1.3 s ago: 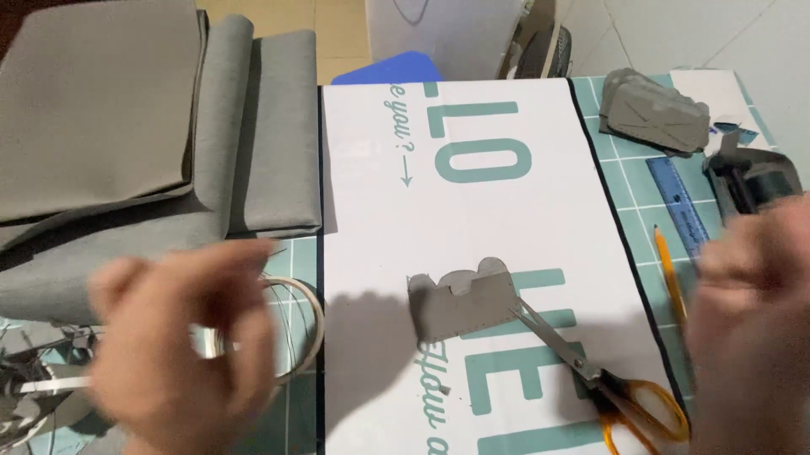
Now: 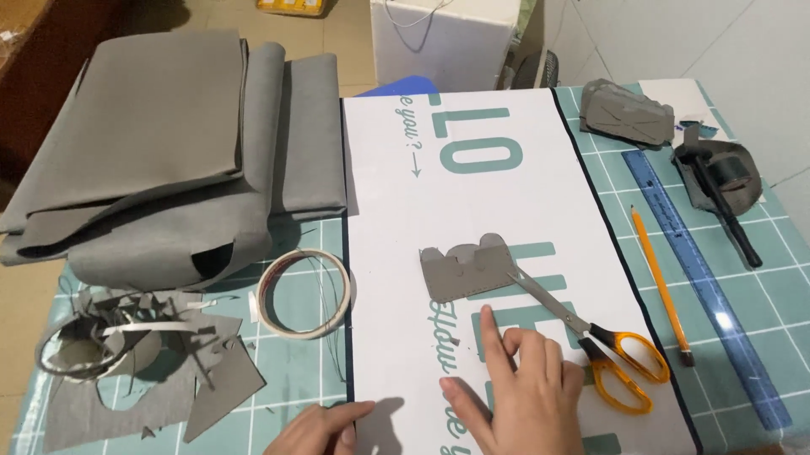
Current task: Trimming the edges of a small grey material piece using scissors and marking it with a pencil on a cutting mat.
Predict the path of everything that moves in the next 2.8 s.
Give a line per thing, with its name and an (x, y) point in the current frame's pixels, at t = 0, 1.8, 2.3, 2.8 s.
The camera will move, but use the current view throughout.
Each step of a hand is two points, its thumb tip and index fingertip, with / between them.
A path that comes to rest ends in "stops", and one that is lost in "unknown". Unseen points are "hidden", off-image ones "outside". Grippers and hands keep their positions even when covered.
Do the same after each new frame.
right hand: (447, 383)/(485, 309) (304, 360)/(328, 379) (470, 296)/(476, 294) (519, 283)/(480, 260)

